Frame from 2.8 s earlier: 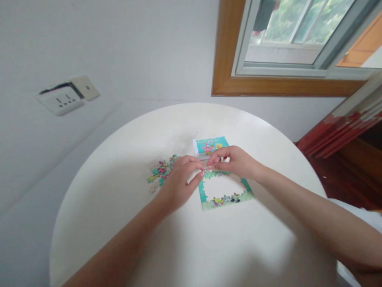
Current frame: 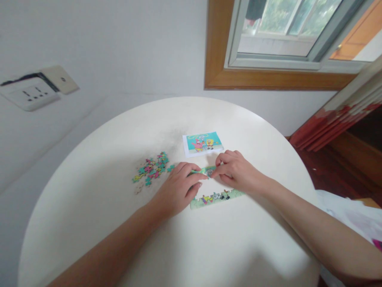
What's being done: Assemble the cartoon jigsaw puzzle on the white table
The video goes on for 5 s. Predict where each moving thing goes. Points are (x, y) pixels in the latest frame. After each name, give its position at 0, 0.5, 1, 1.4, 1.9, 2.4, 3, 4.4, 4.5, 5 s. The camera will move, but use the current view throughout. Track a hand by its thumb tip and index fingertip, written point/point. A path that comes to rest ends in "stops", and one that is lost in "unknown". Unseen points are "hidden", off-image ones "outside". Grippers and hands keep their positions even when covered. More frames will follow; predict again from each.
left hand: (198, 183)/(207, 179) (199, 184)/(207, 179) (145, 154)/(150, 152) (163, 161)/(160, 158) (136, 160)/(147, 153) (143, 162)/(145, 161) (142, 175)/(142, 170) (136, 189)/(141, 189) (134, 189)/(140, 188) (155, 178)/(161, 173)
right hand: (220, 173)/(211, 178) (224, 167)/(213, 170) (228, 160)/(218, 164) stops

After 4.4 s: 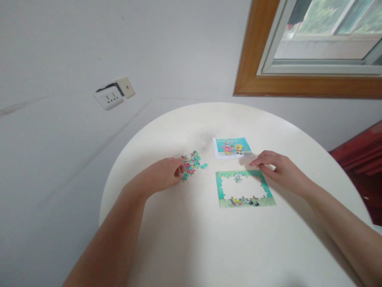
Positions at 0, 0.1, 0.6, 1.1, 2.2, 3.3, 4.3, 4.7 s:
turquoise jigsaw piece: hidden hidden (197, 167) (230, 182) (244, 188) (258, 162) (255, 166) (250, 166)
left hand: (175, 178)/(179, 179) (174, 177)/(178, 177) (195, 171)/(198, 167) (229, 189)/(233, 171) (244, 198)/(244, 176) (219, 170)/(222, 161) (218, 172)/(222, 163) (218, 172)/(223, 164)
right hand: (261, 165)/(250, 168) (261, 165)/(251, 168) (260, 166)/(250, 168) (252, 181)/(240, 180) (247, 183)/(247, 187) (263, 158)/(262, 162) (262, 166)/(262, 166) (257, 168)/(257, 166)

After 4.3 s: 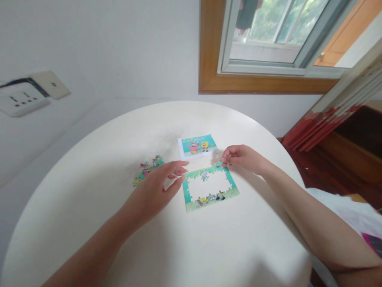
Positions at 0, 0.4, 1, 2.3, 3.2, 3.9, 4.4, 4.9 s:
turquoise jigsaw piece: (219, 163) (213, 165) (195, 185) (193, 181) stops
left hand: (181, 177)/(186, 166) (181, 177)/(187, 167) (191, 182)/(192, 186) (189, 177)/(189, 179) (182, 176)/(183, 173) (185, 178)/(185, 174) (187, 180)/(186, 174) (185, 178)/(184, 173)
right hand: (225, 162)/(225, 162) (220, 165)/(220, 163) (199, 189)/(198, 191) (204, 182)/(196, 184) (198, 193)/(192, 189) (207, 184)/(194, 183) (216, 168)/(205, 168) (218, 165)/(208, 165)

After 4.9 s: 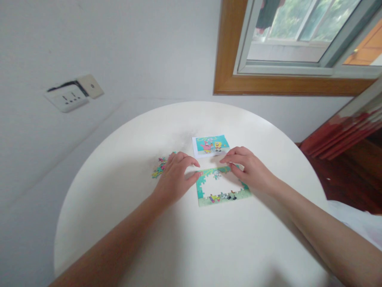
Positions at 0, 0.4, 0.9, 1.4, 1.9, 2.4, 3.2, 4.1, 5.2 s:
left hand: (198, 174)/(197, 169) (186, 163)/(187, 160) (170, 155)/(171, 154) (161, 156)/(161, 164) (156, 169)/(162, 165) (147, 165)/(156, 165) (156, 171)/(155, 170) (155, 167)/(159, 167) (154, 182)/(157, 181)
right hand: (231, 165)/(221, 163) (234, 162)/(223, 162) (237, 159)/(227, 158) (236, 159)/(226, 159) (236, 159)/(227, 160) (236, 160)/(228, 161) (235, 158)/(231, 160) stops

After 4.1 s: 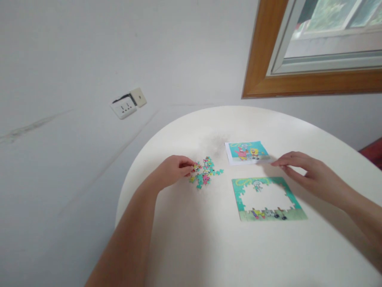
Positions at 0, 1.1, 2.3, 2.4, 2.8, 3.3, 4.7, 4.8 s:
left hand: (194, 169)/(195, 169) (193, 185)/(195, 184) (186, 190)/(190, 188) (189, 190)/(193, 186) (193, 192)/(197, 189) (197, 178)/(204, 178) (202, 169)/(206, 165) (202, 169)/(206, 165)

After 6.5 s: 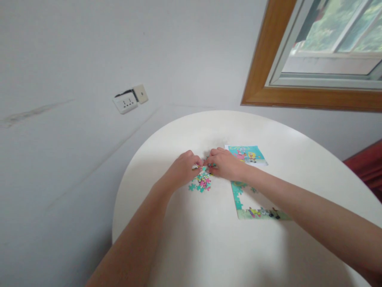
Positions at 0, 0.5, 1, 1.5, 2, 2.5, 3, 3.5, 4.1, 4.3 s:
turquoise patterned jigsaw piece: hidden (203, 167) (206, 168) (242, 179) (255, 186) (260, 186) (250, 183) stops
left hand: (198, 169)/(201, 168) (199, 169)/(202, 167) (203, 167)/(203, 169) (239, 174)/(236, 182) (254, 180)/(249, 190) (236, 180)/(242, 177) (239, 185)/(245, 184) (239, 185)/(246, 184) (234, 180)/(241, 181) (235, 181)/(243, 180)
right hand: (209, 170)/(204, 168) (210, 170)/(206, 169) (212, 169)/(207, 167) (250, 186)/(246, 185) (265, 199)/(259, 195) (267, 188)/(264, 187) (257, 189)/(254, 190) (256, 190)/(253, 190) (270, 179)/(266, 179) (291, 172)/(286, 173)

